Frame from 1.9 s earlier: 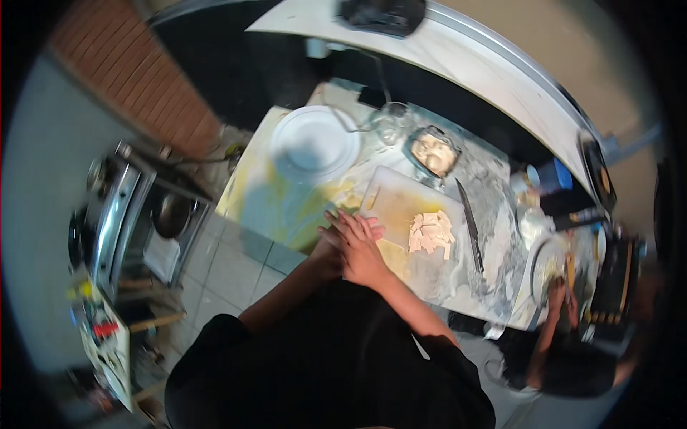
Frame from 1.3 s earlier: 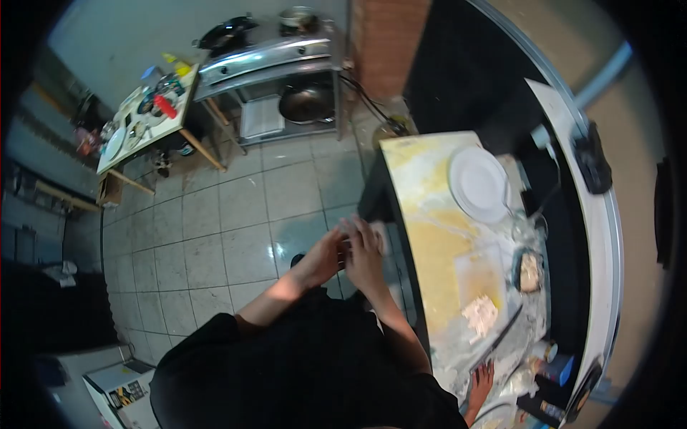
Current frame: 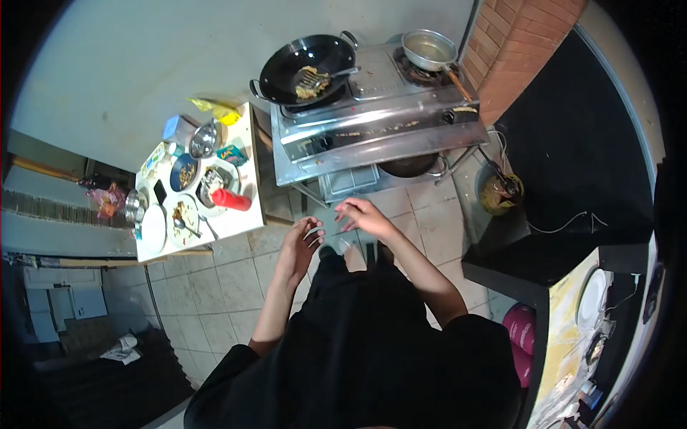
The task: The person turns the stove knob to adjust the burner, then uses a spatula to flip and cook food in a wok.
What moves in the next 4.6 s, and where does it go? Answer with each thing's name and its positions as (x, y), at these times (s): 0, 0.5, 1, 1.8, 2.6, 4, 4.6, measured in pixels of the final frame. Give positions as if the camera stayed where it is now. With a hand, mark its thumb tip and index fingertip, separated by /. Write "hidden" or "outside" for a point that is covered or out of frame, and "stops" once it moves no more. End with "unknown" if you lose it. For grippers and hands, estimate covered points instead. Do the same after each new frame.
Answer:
slotted metal spatula: (323, 77) (323, 77) (323, 77) (323, 77) (321, 73) (313, 41) (307, 53)
left hand: (302, 221)/(313, 221) (239, 167)/(248, 168) (242, 164)/(251, 165) (245, 154)/(254, 155) (253, 154)/(263, 155) (245, 147)/(253, 146) (250, 151)/(258, 149)
right hand: (343, 207)/(338, 209) (334, 146)/(328, 150) (333, 144)/(325, 146) (357, 122)/(354, 136) (338, 54)/(347, 57) (314, 21)/(316, 23) (305, 27)/(307, 30)

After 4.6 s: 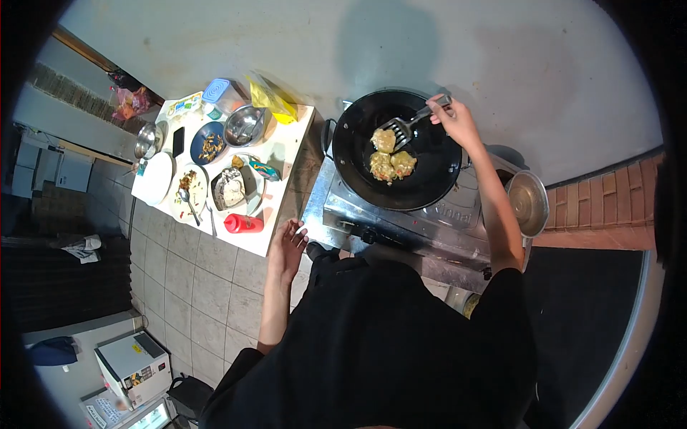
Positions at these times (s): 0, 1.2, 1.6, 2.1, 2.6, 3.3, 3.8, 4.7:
slotted metal spatula: (412, 122) (441, 153) (445, 134) (431, 137) (451, 124) (413, 147) (411, 148) (437, 131)
right hand: (433, 101)/(432, 101) (465, 142)/(465, 148) (447, 104)/(455, 106) (445, 109)/(446, 113) (458, 101)/(466, 106) (416, 114)/(425, 118) (413, 117)/(420, 119) (457, 116)/(458, 120)

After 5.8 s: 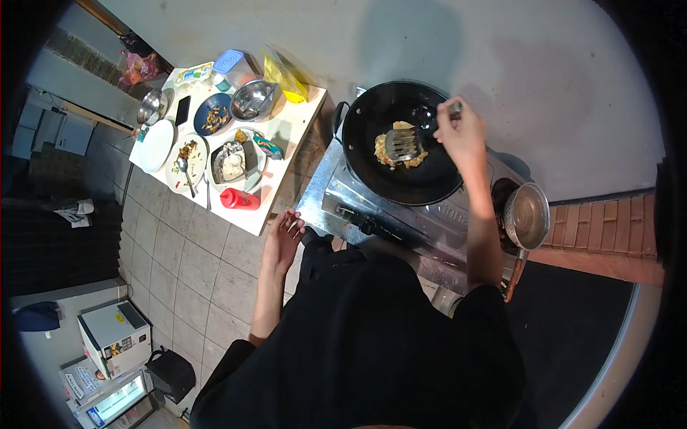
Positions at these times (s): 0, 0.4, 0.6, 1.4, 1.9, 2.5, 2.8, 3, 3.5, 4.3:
slotted metal spatula: (418, 134) (460, 121) (455, 121) (427, 157) stops
left hand: (284, 213)/(293, 213) (288, 208)/(298, 208) (286, 209)/(296, 209) (292, 206)/(302, 207) (289, 188)/(298, 190) (314, 226)/(333, 242) (338, 228)/(338, 237) (359, 215)/(352, 221) (369, 213)/(362, 222) (368, 208)/(365, 218)
right hand: (441, 106)/(444, 112) (479, 107)/(479, 109) (478, 108)/(477, 110) (466, 177)/(469, 178) (464, 205)/(476, 205) (296, 257)/(307, 234) (328, 304)/(339, 296) (333, 345)/(338, 341) (331, 357)/(333, 352) (327, 360)/(328, 356)

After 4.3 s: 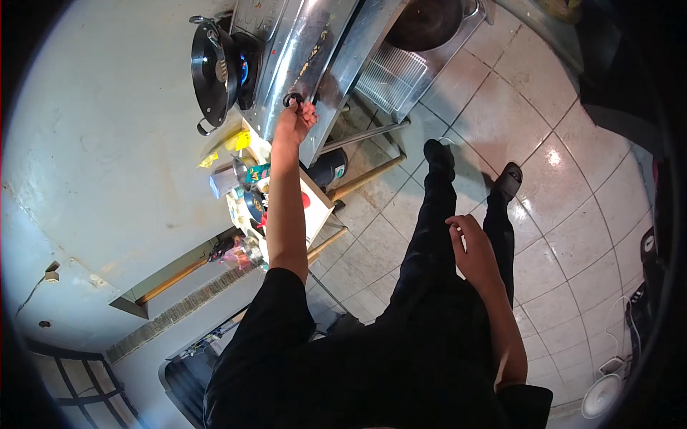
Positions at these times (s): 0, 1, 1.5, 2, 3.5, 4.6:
right hand: (455, 230)/(453, 223) (505, 317)/(504, 277) unknown

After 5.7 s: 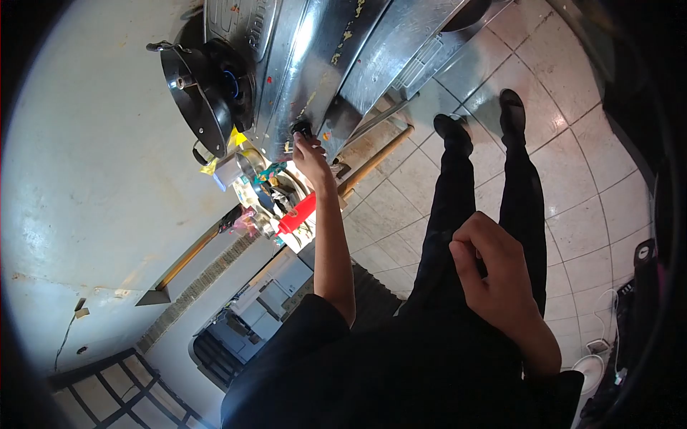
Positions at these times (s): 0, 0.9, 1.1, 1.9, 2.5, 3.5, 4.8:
slotted metal spatula: (186, 84) (186, 84) (186, 84) (186, 84) (186, 84) (181, 98) (157, 85)
left hand: (297, 134)/(312, 137) (279, 153)/(306, 154) (260, 181)/(287, 180) (215, 198)/(223, 194) (211, 186)/(213, 179) (207, 176)/(205, 168) (211, 192)/(207, 183)
right hand: (457, 248)/(464, 250) (434, 267)/(443, 266) (367, 290)/(383, 280) (172, 94)/(176, 72) (177, 70)/(185, 57) (144, 119)/(147, 110) (122, 119)/(124, 109)

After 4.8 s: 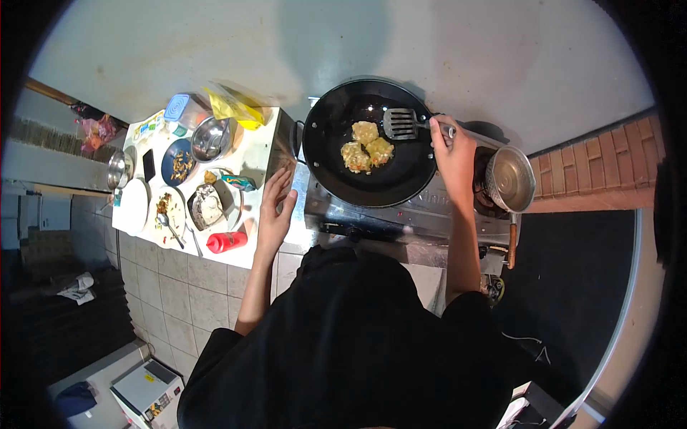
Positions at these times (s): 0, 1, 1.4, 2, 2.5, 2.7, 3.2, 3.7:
slotted metal spatula: (416, 125) (426, 122) (404, 130) (417, 134) (418, 131) (414, 128) (414, 119) (400, 123)
golden vegetable fritter: (379, 151) (379, 151) (379, 149) (384, 147) (396, 142) (391, 141) stops
left hand: (296, 192)/(290, 173) (295, 201)/(295, 188) (297, 202)/(297, 189) (299, 196)/(300, 185) (308, 193)/(291, 163) (312, 179)/(293, 149) (316, 184)/(300, 154) (317, 188)/(303, 160)
right hand: (435, 124)/(438, 123) (431, 101)/(438, 107) (414, 106)/(420, 113) (441, 115)/(440, 121) (430, 120)/(434, 123) (420, 121)/(426, 123) (427, 115)/(433, 115) (414, 112)/(420, 119)

